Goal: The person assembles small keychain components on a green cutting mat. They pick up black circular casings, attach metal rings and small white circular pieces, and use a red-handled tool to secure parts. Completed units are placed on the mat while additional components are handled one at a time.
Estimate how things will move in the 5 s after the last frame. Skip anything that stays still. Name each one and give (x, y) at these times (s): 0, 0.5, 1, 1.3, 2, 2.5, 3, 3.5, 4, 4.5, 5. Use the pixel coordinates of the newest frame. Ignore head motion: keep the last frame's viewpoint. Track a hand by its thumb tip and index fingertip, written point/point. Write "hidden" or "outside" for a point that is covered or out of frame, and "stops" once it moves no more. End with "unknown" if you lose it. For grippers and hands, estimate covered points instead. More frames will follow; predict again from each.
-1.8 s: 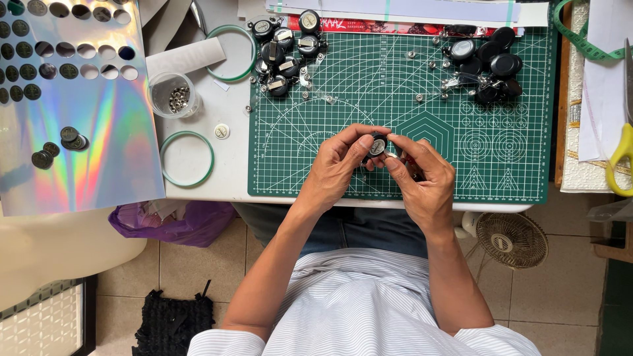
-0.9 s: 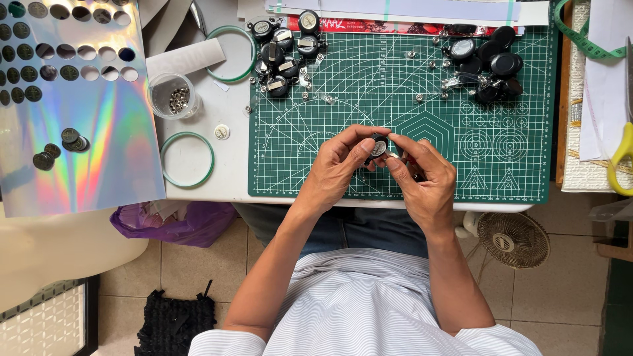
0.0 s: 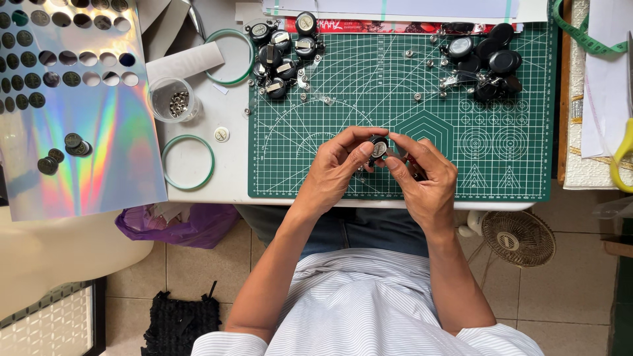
red-handled tool: (410, 165) (410, 161) (410, 155) (405, 150) (402, 159) (401, 163) stops
left hand: (370, 145)/(385, 135) (372, 146)/(386, 133) (368, 144)/(382, 125) (370, 146)/(381, 125) (367, 154)/(378, 134) (367, 160)/(377, 140) stops
right hand: (384, 160)/(391, 136) (388, 158)/(399, 144) (387, 149)/(395, 143) (381, 147)/(394, 142) (377, 156)/(389, 151) (377, 161)/(387, 158) stops

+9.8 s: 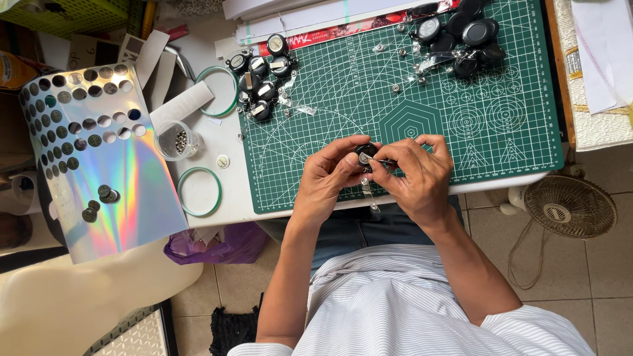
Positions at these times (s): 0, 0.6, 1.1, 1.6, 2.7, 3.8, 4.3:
left hand: (356, 154)/(367, 138) (356, 154)/(367, 138) (354, 153)/(367, 138) (357, 153)/(368, 137) (356, 155)/(363, 139) (361, 172)/(362, 143) (360, 173)/(362, 143)

